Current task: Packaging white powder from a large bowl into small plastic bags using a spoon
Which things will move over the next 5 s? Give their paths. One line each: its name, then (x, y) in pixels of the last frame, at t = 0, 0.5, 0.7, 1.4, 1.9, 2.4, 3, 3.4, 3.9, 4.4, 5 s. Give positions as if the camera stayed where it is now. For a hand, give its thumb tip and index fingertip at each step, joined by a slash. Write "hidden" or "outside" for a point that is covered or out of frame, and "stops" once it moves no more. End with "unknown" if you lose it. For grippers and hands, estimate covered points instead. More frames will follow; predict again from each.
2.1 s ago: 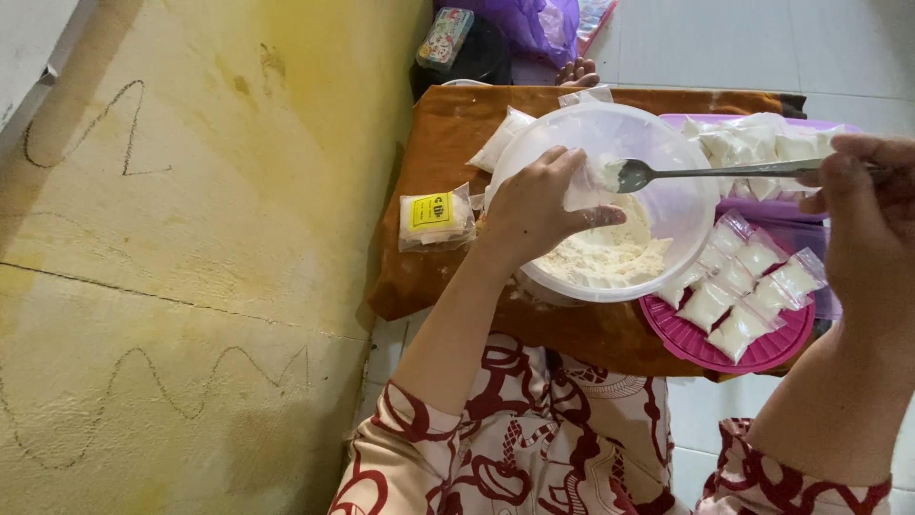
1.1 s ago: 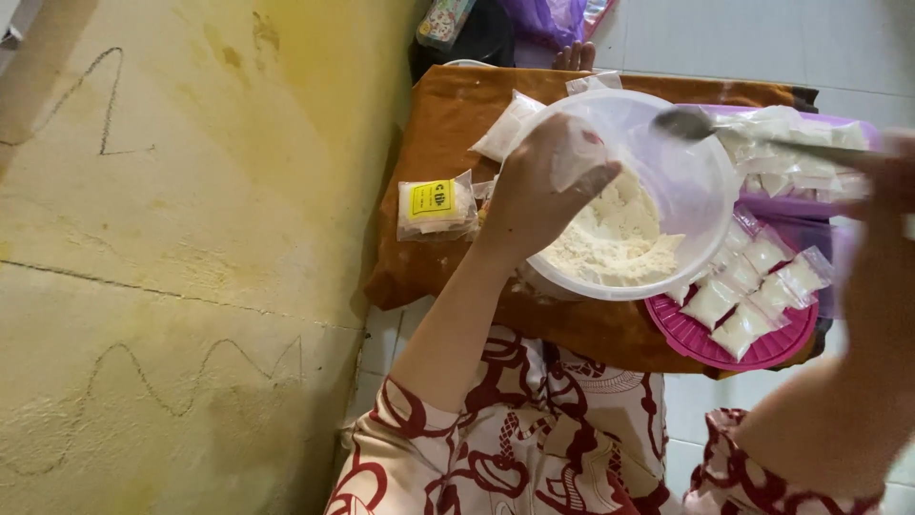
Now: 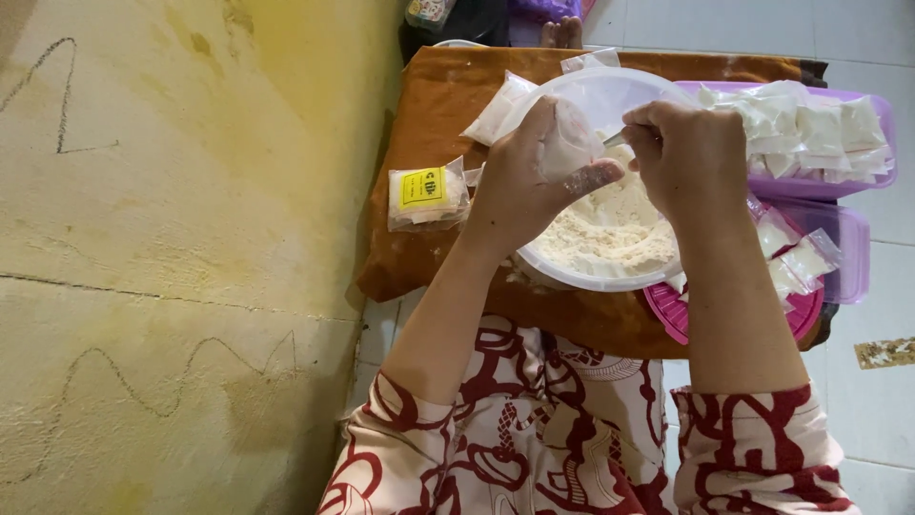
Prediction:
long metal spoon: (616, 139) (622, 137) (626, 134) (736, 104) (726, 136) (787, 106) (624, 147) (624, 157) (626, 147) stops
small clear zip bag: (568, 142) (573, 146) (571, 145) (584, 147) (591, 157) (572, 141) stops
left hand: (618, 178)/(578, 124) (622, 185)/(581, 128) (619, 182)/(576, 121) (627, 185)/(580, 153) (627, 196)/(583, 131) (611, 162)/(579, 135) (610, 163)/(568, 110) (618, 178)/(573, 110) (612, 170)/(571, 104) stops
right hand: (630, 130)/(632, 120) (638, 126)/(638, 118) (646, 122)/(649, 116) (873, 81)/(874, 63) (855, 112)/(871, 102) (886, 183)/(887, 129) (641, 134)/(648, 128) (643, 139)/(648, 137) (643, 133)/(648, 129) stops

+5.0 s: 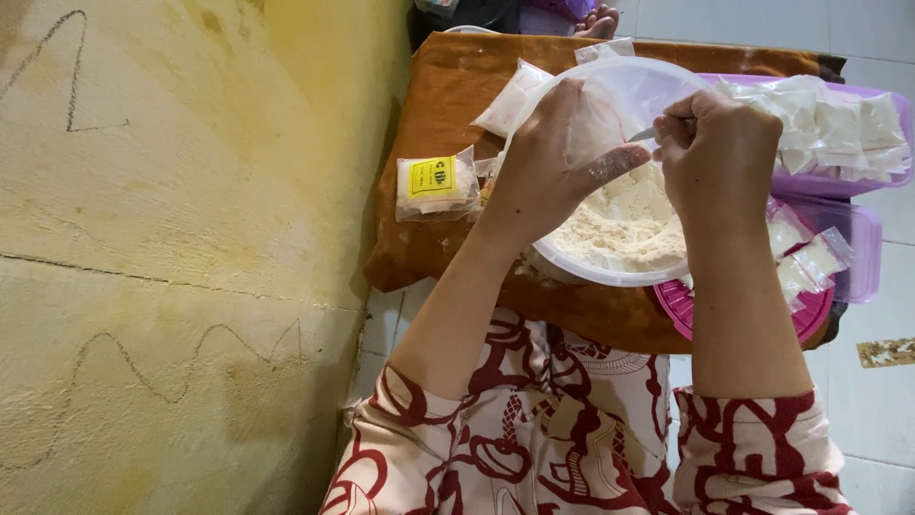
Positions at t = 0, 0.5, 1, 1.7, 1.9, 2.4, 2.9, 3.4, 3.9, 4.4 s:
long metal spoon: (643, 134) (642, 138) (646, 131) (776, 106) (815, 113) (705, 159) (700, 143) (619, 152) (627, 150) (642, 131)
small clear zip bag: (592, 124) (593, 125) (591, 123) (610, 137) (610, 148) (608, 155) (580, 114) (568, 117) (572, 118) (575, 121)
left hand: (639, 160)/(596, 91) (642, 157)/(601, 95) (640, 156)/(601, 97) (645, 167)/(604, 123) (644, 181)/(600, 115) (642, 188)/(604, 138) (616, 121)/(589, 103) (619, 131)/(584, 104) (625, 140)/(588, 100) (632, 148)/(591, 99)
right hand: (664, 126)/(672, 117) (660, 131)/(661, 123) (669, 129)/(673, 117) outside outside (796, 165)/(809, 171) (790, 111)/(790, 92) (657, 124)/(658, 119) (657, 128)/(656, 130) (667, 126)/(661, 115)

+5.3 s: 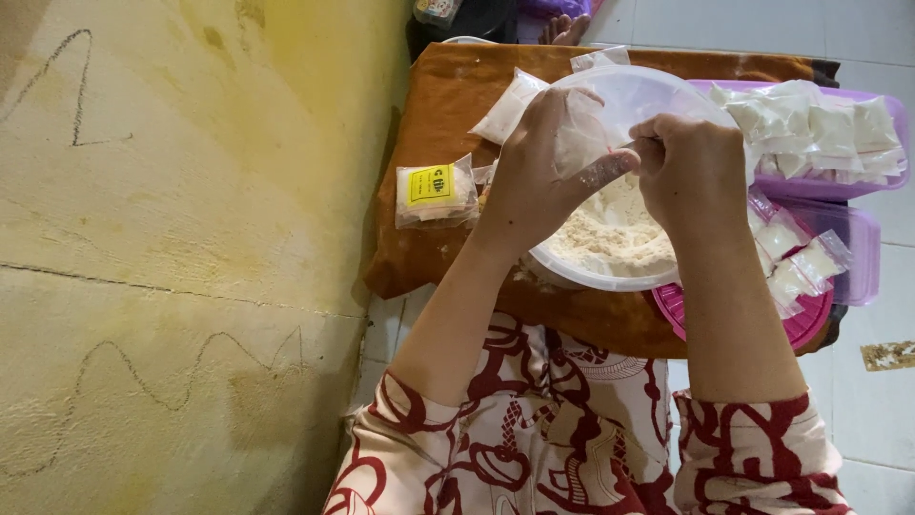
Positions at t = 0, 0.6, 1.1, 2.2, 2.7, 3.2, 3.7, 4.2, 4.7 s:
long metal spoon: (628, 146) (648, 135) (794, 125) hidden (624, 162) (628, 153) (645, 150) stops
small clear zip bag: (580, 136) (581, 139) (600, 147) (596, 141) (575, 129) stops
left hand: (632, 166)/(595, 105) (630, 162)/(588, 122) (642, 176)/(598, 124) (632, 158)/(601, 113) (621, 153)/(589, 118) (628, 150)/(587, 117) (627, 160)/(593, 111) (627, 161)/(589, 111) (624, 158)/(588, 119)
right hand: (646, 145)/(638, 128) (680, 129)/(682, 106) outside/(912, 106) unknown

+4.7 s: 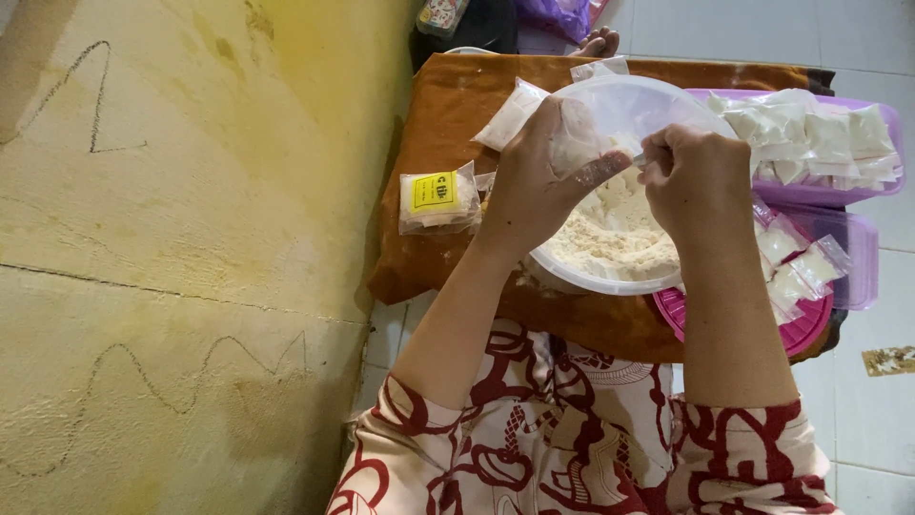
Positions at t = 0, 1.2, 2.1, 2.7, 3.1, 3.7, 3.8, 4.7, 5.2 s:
long metal spoon: (639, 160) (782, 157) (694, 183) (692, 150) (639, 153) (630, 156) (630, 155) (651, 140) (784, 135)
small clear zip bag: (575, 139) (597, 151) (604, 171) (574, 128) (561, 139) (571, 134) (572, 133) (582, 138) (605, 144)
left hand: (623, 165)/(589, 127) (640, 186)/(595, 145) (639, 207)/(606, 143) (599, 133)/(595, 121) (608, 155)/(577, 102) (597, 155)/(581, 105) (601, 155)/(582, 104) (613, 152)/(581, 138) (627, 164)/(589, 125)
right hand: (654, 167)/(650, 145) (904, 154)/outside (775, 195)/(786, 208) (774, 135)/(775, 122) (677, 143)/(671, 130) (654, 159)/(653, 130) (652, 157)/(651, 130) (693, 136)/(691, 117) outside/(907, 117)

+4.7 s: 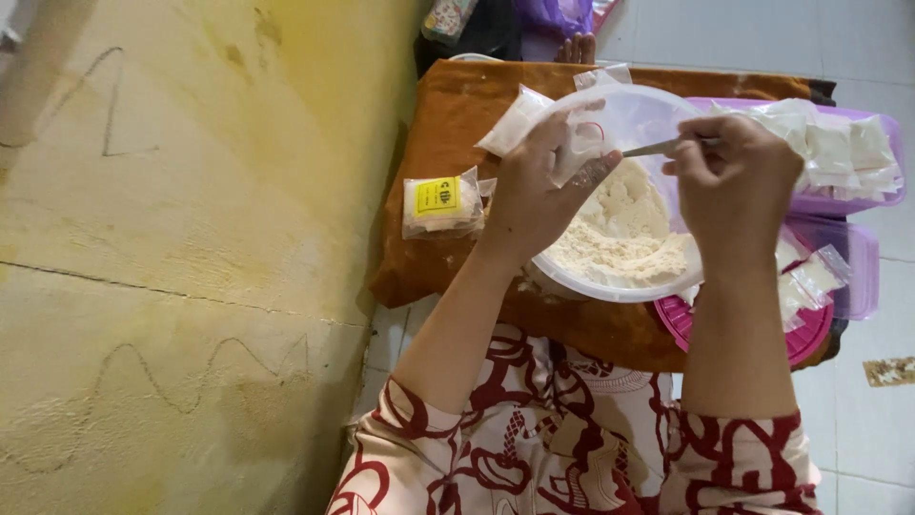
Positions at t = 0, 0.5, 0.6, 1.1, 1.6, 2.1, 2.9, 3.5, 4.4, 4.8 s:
long metal spoon: (650, 149) (782, 145) (799, 140) (709, 166) (806, 120) (640, 147) (619, 179) (625, 172) (724, 143) (711, 160)
small clear zip bag: (582, 146) (604, 151) (609, 156) (608, 172) (594, 157) (568, 148) (577, 146) (577, 150) (578, 147) (598, 163)
left hand: (612, 160)/(581, 146) (627, 172)/(589, 133) (630, 178)/(597, 149) (634, 197)/(607, 151) (630, 174)/(601, 151) (617, 155)/(585, 127) (589, 171)/(576, 154) (595, 173)/(573, 155) (619, 172)/(586, 135) (635, 203)/(594, 137)
right hand: (692, 144)/(690, 126) outside/(904, 129) outside/(908, 132) (822, 152)/(840, 143) (907, 210)/(889, 202) (666, 135)/(667, 125) (646, 166)/(646, 161) (649, 160)/(653, 155) (817, 142)/(827, 127) unknown

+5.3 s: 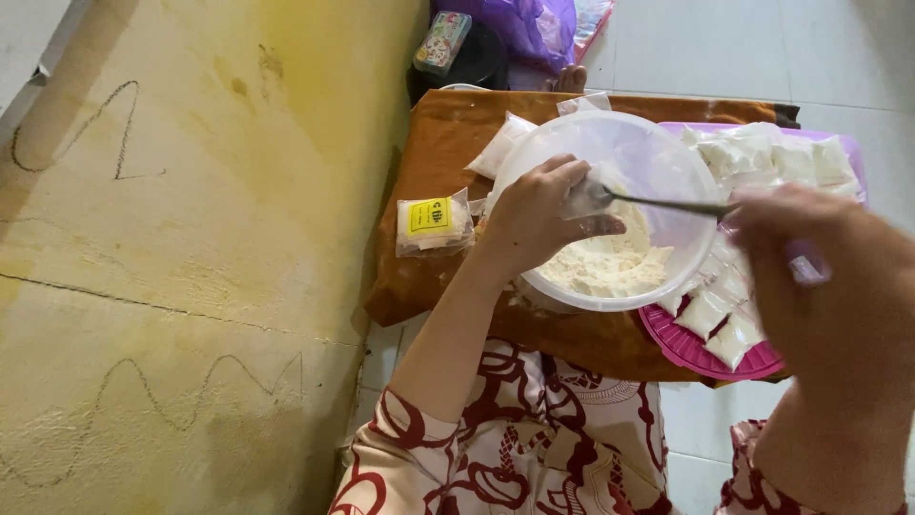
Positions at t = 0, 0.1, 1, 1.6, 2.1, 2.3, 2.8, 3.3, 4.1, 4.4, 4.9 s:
long metal spoon: (669, 205) (655, 215) (616, 174) (601, 201) (613, 188) (618, 181) (621, 185) (625, 179) (747, 143) (704, 170) (716, 177)
small clear zip bag: (586, 196) (585, 194) (559, 167) (563, 177) (562, 171) (563, 170) (564, 172) (565, 173) (588, 179) (589, 183) (581, 179)
left hand: (624, 230)/(589, 177) (622, 231)/(589, 181) (605, 208)/(574, 159) (580, 201)/(568, 149) (601, 191)/(569, 152) (603, 192)/(576, 151) (606, 194)/(579, 151) (607, 197)/(582, 150) (621, 210)/(584, 176) (623, 217)/(580, 187) (618, 207)/(584, 163)
right hand: (752, 197)/(764, 205) (722, 220)/(731, 231) (651, 162)/(651, 152) (619, 196)/(626, 184) (628, 186)/(629, 177) (636, 182)/(639, 167) (641, 183)/(637, 172) (648, 179)/(649, 159) (895, 128)/(867, 116) (810, 148)/(824, 136) (821, 211)/(820, 206)

